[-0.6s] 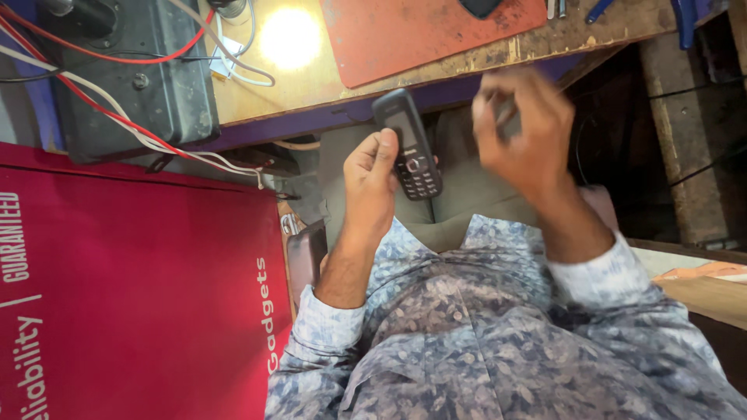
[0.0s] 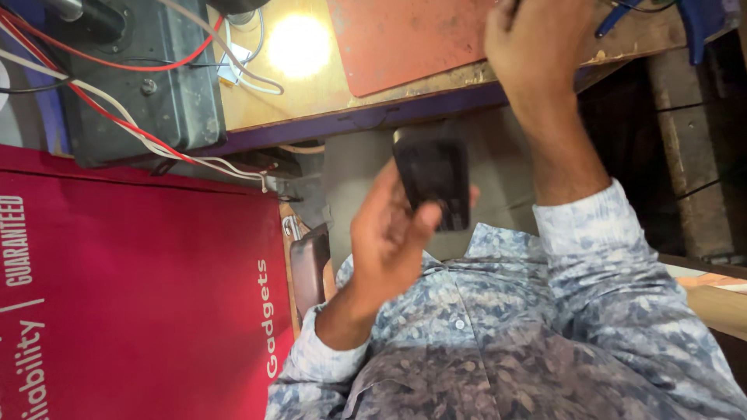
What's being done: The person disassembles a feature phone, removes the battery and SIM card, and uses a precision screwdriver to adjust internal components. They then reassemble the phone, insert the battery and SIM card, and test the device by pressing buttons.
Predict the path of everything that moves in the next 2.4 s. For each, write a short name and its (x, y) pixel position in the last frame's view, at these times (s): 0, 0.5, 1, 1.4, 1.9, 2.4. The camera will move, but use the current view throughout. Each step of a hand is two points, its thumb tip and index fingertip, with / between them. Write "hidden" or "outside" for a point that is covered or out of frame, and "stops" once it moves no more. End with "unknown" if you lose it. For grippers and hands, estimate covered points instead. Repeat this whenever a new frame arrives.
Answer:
black feature phone: (433, 180) (408, 174) (462, 211) (475, 223) (460, 175) (450, 27)
left hand: (430, 206)/(422, 151) (414, 186)/(420, 141) (483, 237)/(493, 225) (484, 247)/(476, 250) (466, 201)/(452, 143) (477, 69)/(451, 2)
right hand: (503, 2)/(517, 1) (444, 204)/(442, 188) (488, 192)/(478, 179) (469, 223)/(462, 216) (477, 215)/(504, 157) (476, 206)/(503, 153)

